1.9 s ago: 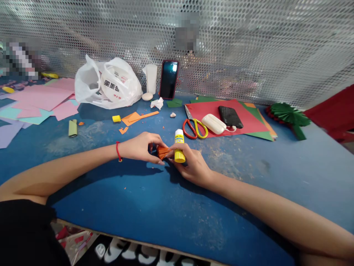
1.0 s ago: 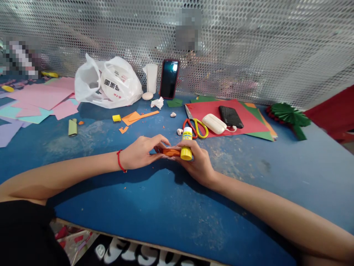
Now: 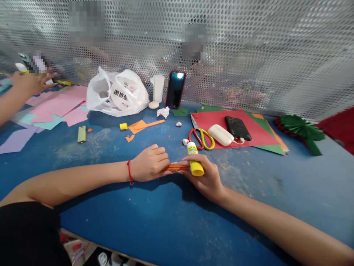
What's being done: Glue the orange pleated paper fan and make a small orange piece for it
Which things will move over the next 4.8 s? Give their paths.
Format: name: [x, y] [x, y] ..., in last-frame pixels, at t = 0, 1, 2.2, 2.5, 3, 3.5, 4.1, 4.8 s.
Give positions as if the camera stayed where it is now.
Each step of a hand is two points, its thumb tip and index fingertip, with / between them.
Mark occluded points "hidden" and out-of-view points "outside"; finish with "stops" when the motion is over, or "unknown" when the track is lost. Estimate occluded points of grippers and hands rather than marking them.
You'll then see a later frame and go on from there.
orange pleated paper fan: [176, 168] [173, 172] [173, 174] stops
left hand: [175, 173]/[164, 167] [173, 181]/[161, 173] [172, 182]/[159, 176] [171, 185]/[159, 176] [170, 184]/[159, 175] [171, 186]/[158, 176] stops
right hand: [181, 170]/[184, 161] [183, 171]/[185, 165] [183, 174]/[183, 167] stops

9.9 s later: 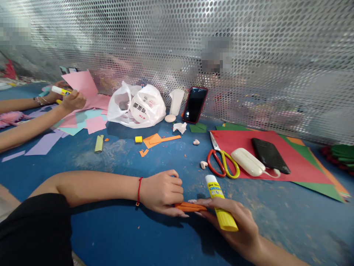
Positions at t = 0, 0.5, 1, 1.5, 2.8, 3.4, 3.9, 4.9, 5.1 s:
orange pleated paper fan: [190, 207] [192, 205] [192, 206] [192, 213] [189, 211] [189, 221] [188, 217] [186, 180] [187, 175]
yellow glue stick: [220, 202] [221, 202] [221, 202] [220, 204] [210, 208] [212, 203] [195, 137] [197, 172] [206, 173]
left hand: [188, 217]/[173, 203] [191, 215]/[175, 199] [190, 220]/[173, 201] [183, 232]/[170, 208] [184, 218]/[175, 206] [181, 226]/[173, 213] [182, 225]/[173, 209] [183, 177]/[178, 179] [183, 172]/[175, 179]
right hand: [203, 212]/[205, 205] [205, 210]/[206, 204] [205, 211]/[206, 205] [204, 214]/[204, 207] [199, 217]/[193, 209] [203, 222]/[197, 202] [180, 158]/[181, 138] [186, 189]/[187, 176] [191, 187]/[196, 177]

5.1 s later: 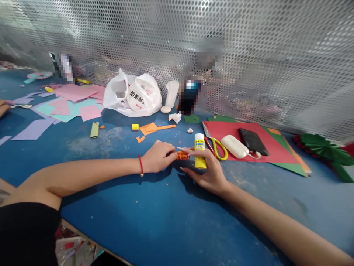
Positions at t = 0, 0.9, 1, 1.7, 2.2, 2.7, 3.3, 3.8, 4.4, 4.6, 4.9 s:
orange pleated paper fan: [182, 156] [183, 141] [181, 139] [188, 159] [188, 139] [188, 141] [187, 140] [188, 138] [186, 145] stops
yellow glue stick: [200, 151] [225, 148] [224, 150] [222, 149] [229, 148] [219, 151] [222, 151] stops
left hand: [178, 153]/[171, 161] [181, 143]/[175, 135] [177, 138]/[168, 126] [188, 169]/[184, 130] [182, 146]/[172, 127] [180, 142]/[173, 125] [180, 143]/[170, 125] [182, 149]/[173, 126] [185, 158]/[184, 140] stops
right hand: [186, 166]/[191, 155] [202, 150]/[221, 145] [201, 152]/[219, 146] [196, 156]/[215, 145] [203, 152]/[223, 145] [193, 158]/[212, 145] [194, 158]/[214, 144] [202, 153]/[219, 148] [204, 155]/[220, 152] stops

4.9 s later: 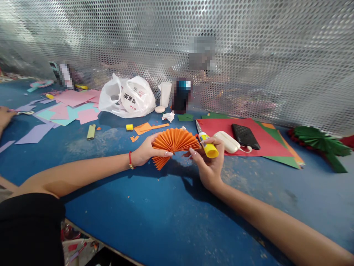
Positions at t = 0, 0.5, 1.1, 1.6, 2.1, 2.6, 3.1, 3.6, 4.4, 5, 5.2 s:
orange pleated paper fan: [174, 142] [174, 143] [173, 143] [176, 163] [181, 173] [180, 181] [171, 161] [170, 158] [171, 153] stops
yellow glue stick: [208, 146] [207, 146] [212, 143] [207, 143] [209, 145] [214, 144] [207, 146] [198, 144] [204, 144] [194, 145] [193, 146]
left hand: [173, 155]/[173, 137] [173, 153]/[174, 137] [173, 153]/[172, 139] [171, 164]/[177, 157] [169, 170]/[180, 170] [169, 177]/[177, 181] [155, 139]/[165, 144] [167, 176]/[176, 150] [162, 178]/[178, 165] [160, 174]/[175, 170] [160, 173]/[173, 170]
right hand: [191, 150]/[204, 145] [190, 152]/[204, 146] [192, 151]/[209, 145] [186, 154]/[203, 142] [188, 153]/[204, 142] [205, 145]/[209, 143] [191, 151]/[201, 145] [182, 156]/[189, 141] [188, 155]/[197, 146] [181, 157]/[187, 149] [181, 158]/[186, 149]

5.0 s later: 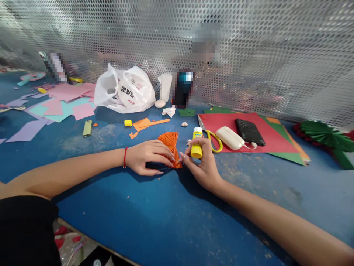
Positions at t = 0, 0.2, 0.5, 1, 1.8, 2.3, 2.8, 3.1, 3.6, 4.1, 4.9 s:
yellow glue stick: [197, 143] [196, 143] [194, 146] [200, 143] [199, 144] [207, 140] [200, 116] [196, 115] [190, 115] stops
small orange paper rectangle: [142, 124] [142, 124] [142, 124] [142, 124] [141, 126] [142, 124] [141, 124] [141, 124] [141, 123] [142, 118] [178, 202]
left hand: [161, 173]/[176, 169] [161, 172]/[174, 169] [162, 169]/[165, 168] [152, 132]/[155, 126] [143, 125]/[145, 125] [141, 125]/[142, 128] [141, 126]/[144, 122] [148, 130]/[145, 123] [144, 130]/[145, 123] [144, 118]/[145, 120] [167, 213]/[170, 210]
right hand: [183, 155]/[190, 146] [183, 156]/[188, 147] [182, 160]/[186, 150] [184, 154]/[193, 144] [184, 154]/[191, 144] [183, 164]/[190, 145] [185, 128]/[185, 118] [185, 125]/[184, 118] [180, 128]/[180, 115] [180, 131]/[181, 113] [197, 237]/[185, 223]

